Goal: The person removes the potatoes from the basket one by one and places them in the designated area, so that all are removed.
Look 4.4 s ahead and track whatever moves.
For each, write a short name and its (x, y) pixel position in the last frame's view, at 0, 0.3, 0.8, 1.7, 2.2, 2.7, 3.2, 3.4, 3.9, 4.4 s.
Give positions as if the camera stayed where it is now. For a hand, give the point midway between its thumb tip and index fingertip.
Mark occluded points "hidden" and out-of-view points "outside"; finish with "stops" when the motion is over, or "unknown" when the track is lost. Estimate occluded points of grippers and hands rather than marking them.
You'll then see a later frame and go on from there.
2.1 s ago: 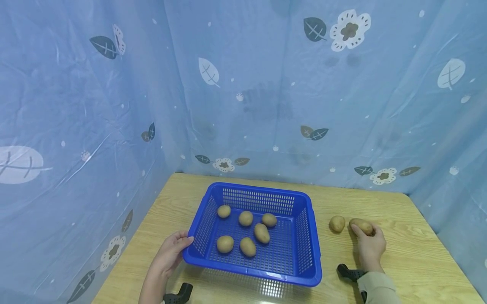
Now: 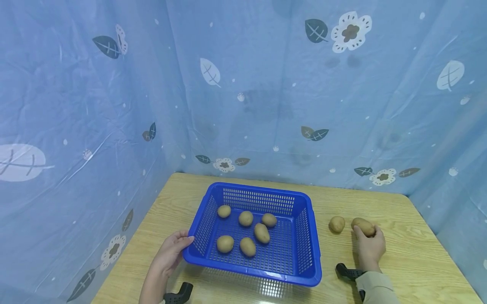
right hand: (372, 226) (373, 226) (373, 227) (381, 226) (378, 216) (366, 200) (356, 191) (350, 188) (330, 183) (298, 181)

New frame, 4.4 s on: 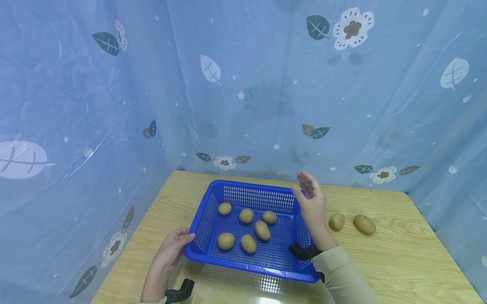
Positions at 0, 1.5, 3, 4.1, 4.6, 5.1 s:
right hand: (299, 179) (276, 195) (273, 213) (271, 217) stops

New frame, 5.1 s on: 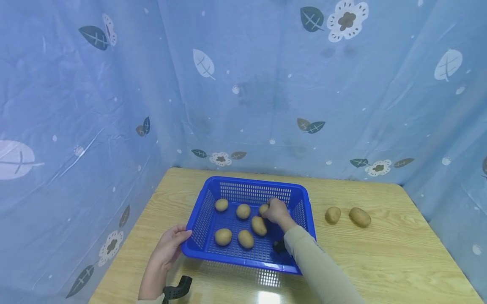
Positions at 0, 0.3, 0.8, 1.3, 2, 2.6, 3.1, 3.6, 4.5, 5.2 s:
small oval potato: (265, 210) (265, 208) (265, 203) (266, 196) (266, 187) (273, 181) (286, 179) (303, 178) (340, 186) (362, 207)
right hand: (266, 212) (266, 208) (265, 204) (265, 196) (265, 186) (272, 179) (287, 177) (304, 175) (343, 183) (365, 204)

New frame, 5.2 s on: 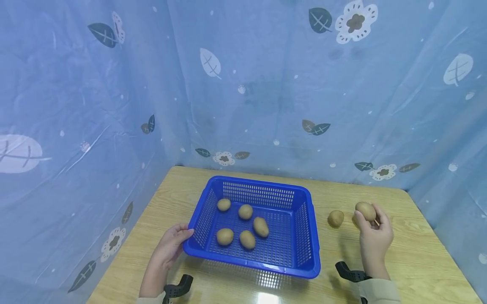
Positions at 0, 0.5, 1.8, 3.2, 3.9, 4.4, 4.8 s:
small oval potato: (366, 211) (382, 224) (386, 229) stops
right hand: (369, 208) (385, 222) (391, 225) (392, 225) (395, 226) (400, 223) (394, 211)

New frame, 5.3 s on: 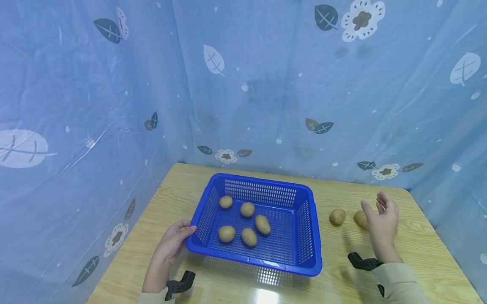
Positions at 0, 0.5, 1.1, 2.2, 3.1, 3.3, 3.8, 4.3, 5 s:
right hand: (376, 196) (356, 188) (336, 185) (310, 182) (277, 184) (273, 187) (265, 198) (262, 209) (261, 222)

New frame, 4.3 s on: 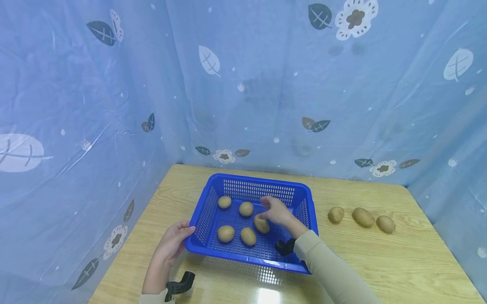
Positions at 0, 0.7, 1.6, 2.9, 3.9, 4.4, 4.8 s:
long tapered potato: (262, 224) (261, 223) (261, 223) (260, 222) (261, 212) (261, 202) (261, 195)
right hand: (261, 209) (260, 221) (261, 224) (261, 224) (262, 213) (261, 203) (260, 195)

